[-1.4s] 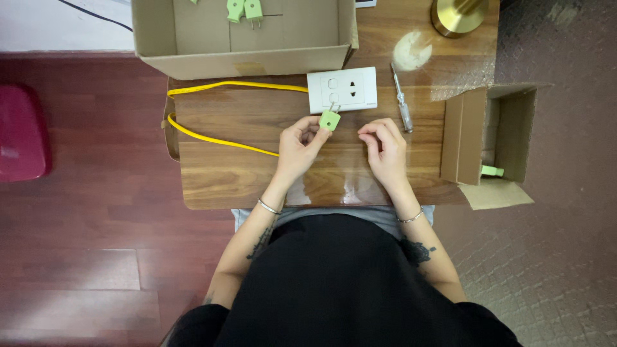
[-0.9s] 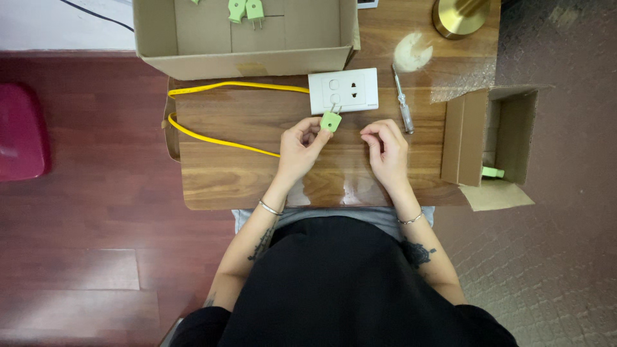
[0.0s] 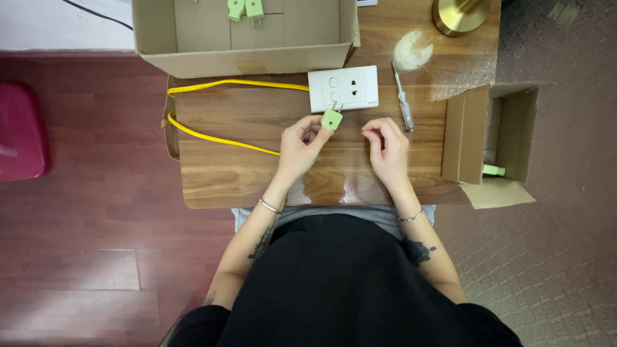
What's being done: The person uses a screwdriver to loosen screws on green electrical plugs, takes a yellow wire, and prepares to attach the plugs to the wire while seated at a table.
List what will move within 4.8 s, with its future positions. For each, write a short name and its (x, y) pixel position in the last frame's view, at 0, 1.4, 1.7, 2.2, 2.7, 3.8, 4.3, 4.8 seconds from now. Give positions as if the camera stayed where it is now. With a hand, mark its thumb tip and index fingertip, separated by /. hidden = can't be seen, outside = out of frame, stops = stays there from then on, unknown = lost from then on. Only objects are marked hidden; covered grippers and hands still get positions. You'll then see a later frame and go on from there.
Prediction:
clear-handled screwdriver: (403, 99) (403, 99) (403, 99) (403, 99) (403, 99) (372, 149) (364, 146) (363, 145)
right hand: (366, 128)/(365, 131) (343, 128)/(343, 130) (342, 129)/(341, 130) (347, 129)/(345, 127) (403, 114)/(412, 105) (378, 157)/(380, 152) (370, 155)/(372, 150) (370, 154)/(372, 150)

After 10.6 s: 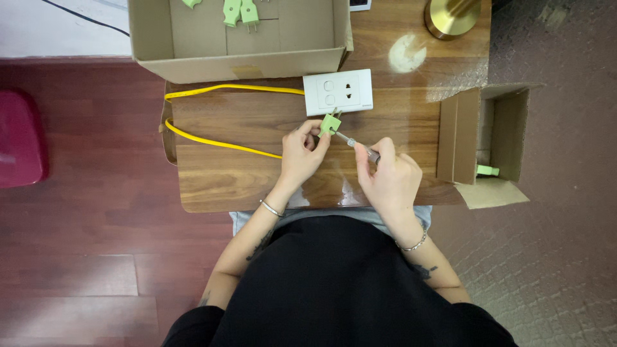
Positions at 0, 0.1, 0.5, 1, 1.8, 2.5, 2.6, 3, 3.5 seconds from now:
green plug with yellow wire: (331, 124) (331, 124) (331, 124) (330, 123) (331, 124) (334, 126) (335, 128) (338, 127) (371, 84)
clear-handled screwdriver: (355, 145) (355, 145) (355, 146) (358, 146) (402, 104) (401, 107) (401, 105) (401, 105) hidden
right hand: (357, 148)/(374, 155) (357, 148)/(374, 156) (354, 147)/(375, 163) (363, 152)/(366, 147) (403, 116)/(412, 119) (394, 121)/(403, 111) (386, 126)/(388, 118) (341, 137)/(335, 132) (363, 88)/(370, 77)

